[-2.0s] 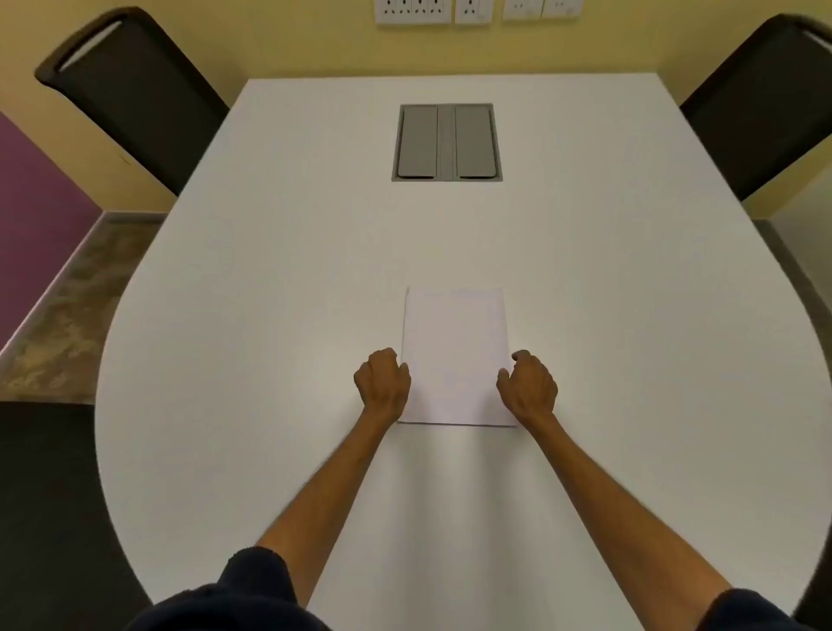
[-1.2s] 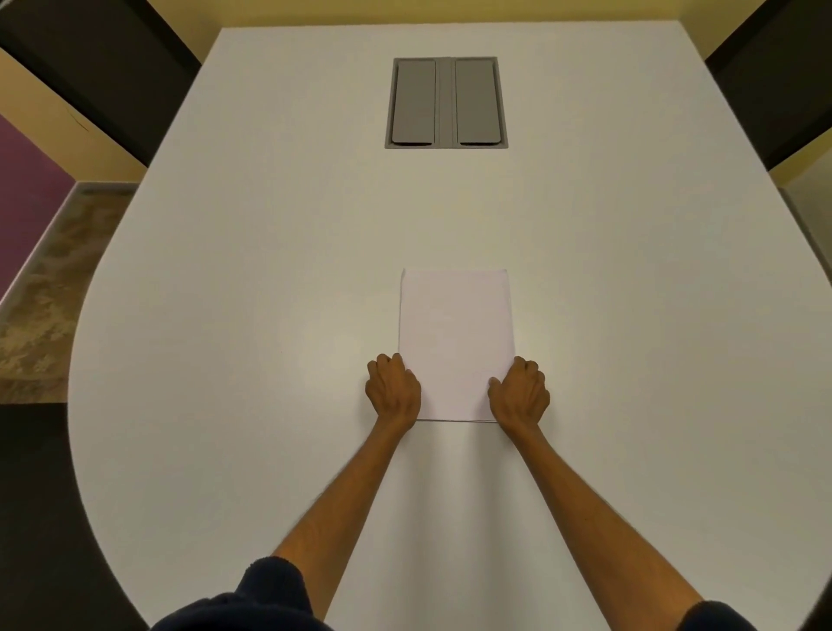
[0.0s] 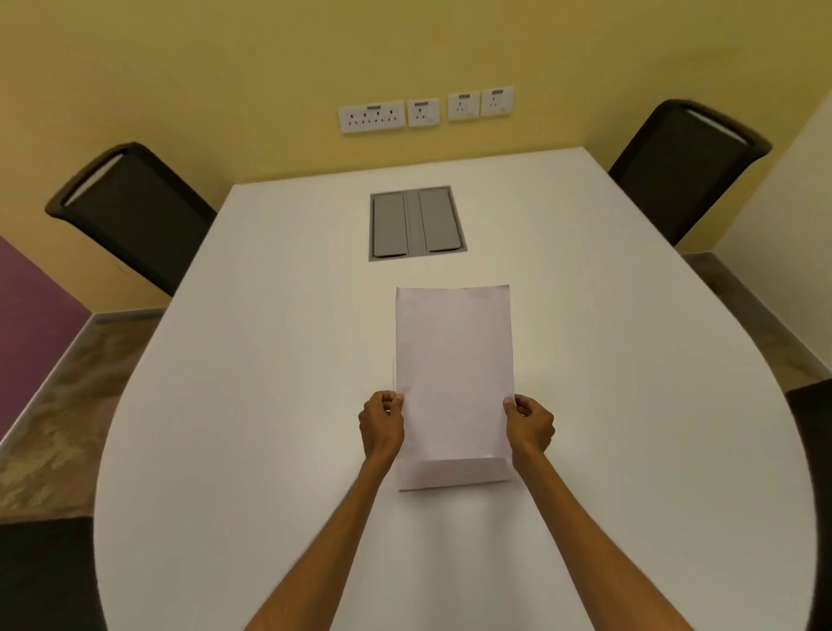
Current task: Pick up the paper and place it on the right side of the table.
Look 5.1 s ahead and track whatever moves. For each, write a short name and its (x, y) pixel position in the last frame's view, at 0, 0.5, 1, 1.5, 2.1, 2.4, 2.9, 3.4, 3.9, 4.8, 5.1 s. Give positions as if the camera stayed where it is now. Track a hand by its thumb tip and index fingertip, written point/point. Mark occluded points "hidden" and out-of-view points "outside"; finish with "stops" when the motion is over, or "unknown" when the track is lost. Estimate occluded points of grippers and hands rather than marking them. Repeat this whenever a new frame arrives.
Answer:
white paper sheet: (455, 373) (523, 383) (736, 527) outside outside outside outside (781, 362) (729, 409) (688, 451) (686, 454)
left hand: (397, 396)/(398, 404) (445, 400)/(445, 404) (580, 509)/(585, 501) outside outside outside outside (774, 430)/(761, 433) (748, 480)/(735, 485) (708, 505)/(710, 521) (705, 506)/(722, 534)
right hand: (512, 401)/(511, 401) (590, 437)/(593, 436) outside outside outside outside outside outside (784, 383)/(815, 377) (731, 423)/(730, 424) (724, 424)/(710, 409)

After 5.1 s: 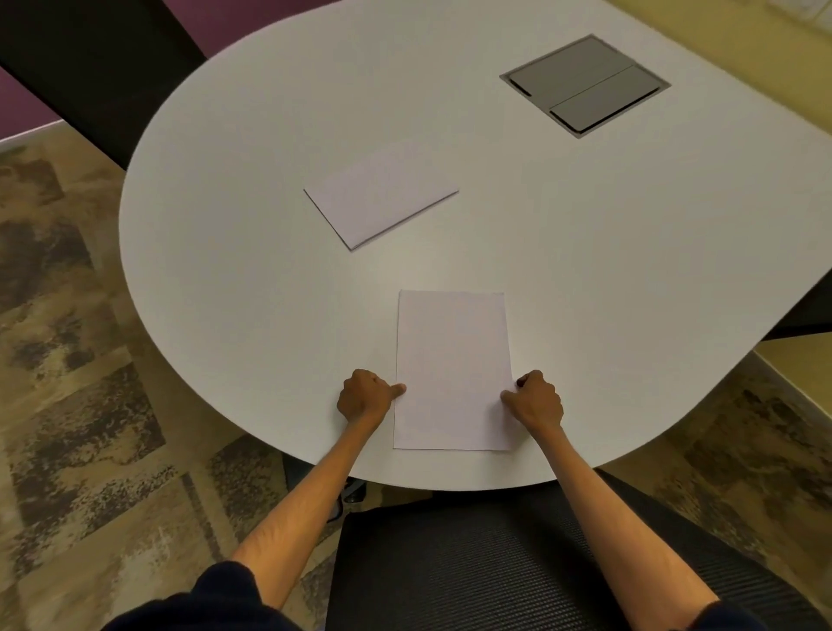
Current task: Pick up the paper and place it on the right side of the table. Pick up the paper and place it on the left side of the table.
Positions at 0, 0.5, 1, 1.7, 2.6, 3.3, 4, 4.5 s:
left hand: (405, 385)/(386, 399) (404, 361)/(382, 359) (303, 325)/(249, 278) outside outside (31, 34)/outside (260, 54)/(268, 30) (309, 98)/(313, 108)
right hand: (506, 396)/(522, 388) (485, 367)/(513, 351) (420, 300)/(472, 260) (113, 291)/(198, 228) outside/(34, 124) (165, 61)/(214, 49) (322, 116)/(363, 122) (368, 162)/(395, 175)

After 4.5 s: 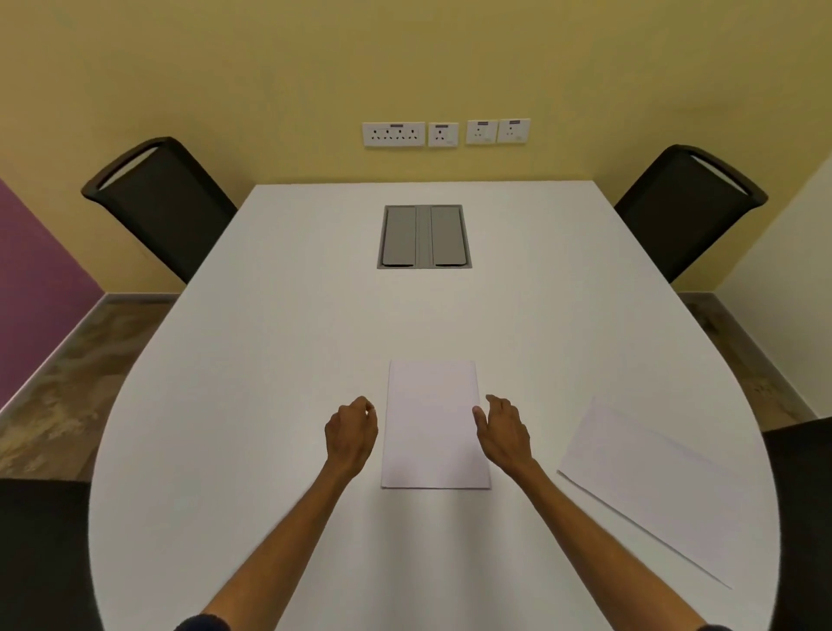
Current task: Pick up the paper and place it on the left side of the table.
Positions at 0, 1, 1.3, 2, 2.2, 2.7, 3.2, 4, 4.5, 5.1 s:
white paper sheet: (434, 423) (437, 422) (443, 425) (472, 384) (505, 368) (683, 390) outside outside outside outside
left hand: (366, 409)/(368, 413) (404, 437)/(387, 420) (400, 424)/(397, 428) (415, 381)/(412, 386) (441, 366)/(437, 370) (594, 376)/(583, 379) outside outside outside outside
right hand: (479, 408)/(491, 397) (475, 436)/(487, 424) (480, 426)/(483, 433) (516, 408)/(518, 418) (557, 400)/(561, 401) (779, 448)/(771, 446) outside outside outside outside

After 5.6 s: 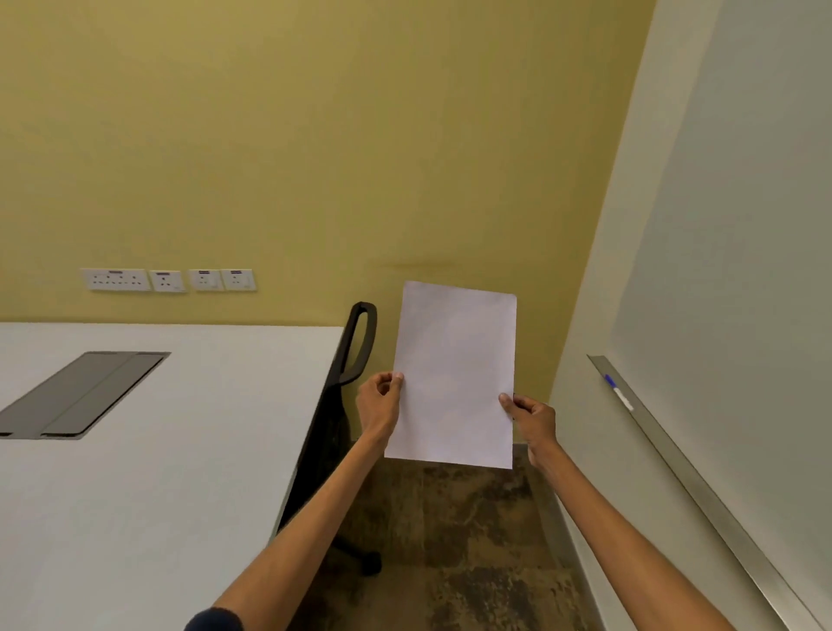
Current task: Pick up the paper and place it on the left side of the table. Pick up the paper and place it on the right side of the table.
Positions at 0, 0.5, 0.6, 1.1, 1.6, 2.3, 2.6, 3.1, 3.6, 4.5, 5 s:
white paper sheet: (454, 375) (390, 303) (383, 297) (338, 278) (274, 314) (261, 366) (264, 370) (263, 374) (263, 376) (268, 356) (268, 356)
left hand: (402, 375)/(403, 381) (348, 311)/(349, 317) (343, 308)/(343, 314) (308, 301)/(309, 305) (250, 347)/(243, 356) (249, 404)/(250, 410) (253, 407)/(254, 411) (254, 408)/(255, 413) (254, 409)/(254, 415) (214, 366)/(197, 388) (186, 409)/(152, 453)
right hand: (500, 399)/(502, 401) (425, 315)/(428, 318) (415, 309)/(417, 310) (362, 284)/(363, 289) (294, 316)/(297, 319) (278, 366)/(286, 359) (280, 370)/(286, 365) (280, 373)/(281, 369) (280, 374)/(281, 370) (233, 350)/(224, 353) (180, 376)/(153, 376)

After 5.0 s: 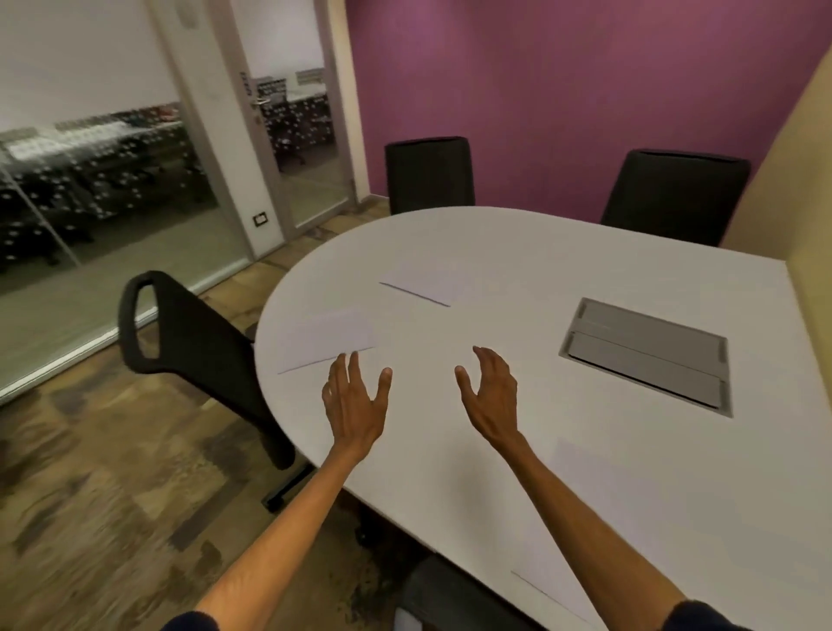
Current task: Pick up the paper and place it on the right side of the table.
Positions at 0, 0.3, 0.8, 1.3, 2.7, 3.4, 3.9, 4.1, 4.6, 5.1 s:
left hand: (385, 372)/(352, 355) (247, 375)/(213, 364) (11, 399)/outside outside outside (97, 185)/(89, 183) (205, 165)/(204, 163) (237, 160)/(238, 156) (306, 164)/(312, 157) (365, 168)/(379, 167)
right hand: (462, 369)/(476, 350) (325, 364)/(342, 342) (100, 361)/(122, 337) outside (25, 229)/(49, 225) (139, 179)/(158, 178) (233, 166)/(249, 166) (260, 165)/(276, 165) (321, 172)/(336, 175) (372, 187)/(385, 193)

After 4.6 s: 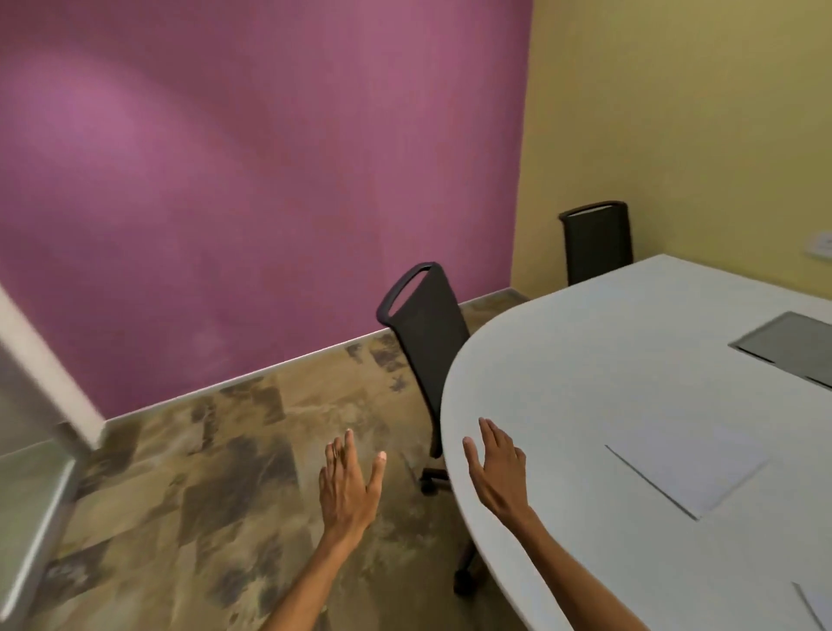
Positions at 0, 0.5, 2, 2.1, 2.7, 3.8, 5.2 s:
white paper sheet: (686, 462) (686, 462) (686, 462) (686, 462) (681, 457) (695, 454) (660, 360)
left hand: (380, 455)/(346, 431) (517, 371)/(496, 355) (637, 419)/(629, 416) (639, 422)/(631, 420) (638, 430)/(638, 420) (654, 416)/(650, 421) (603, 342)/(601, 349)
right hand: (470, 440)/(483, 421) (598, 389)/(616, 383) (706, 472)/(734, 489) (701, 475)/(731, 491) (695, 478)/(731, 487) (732, 485)/(731, 491) (692, 389)/(693, 390)

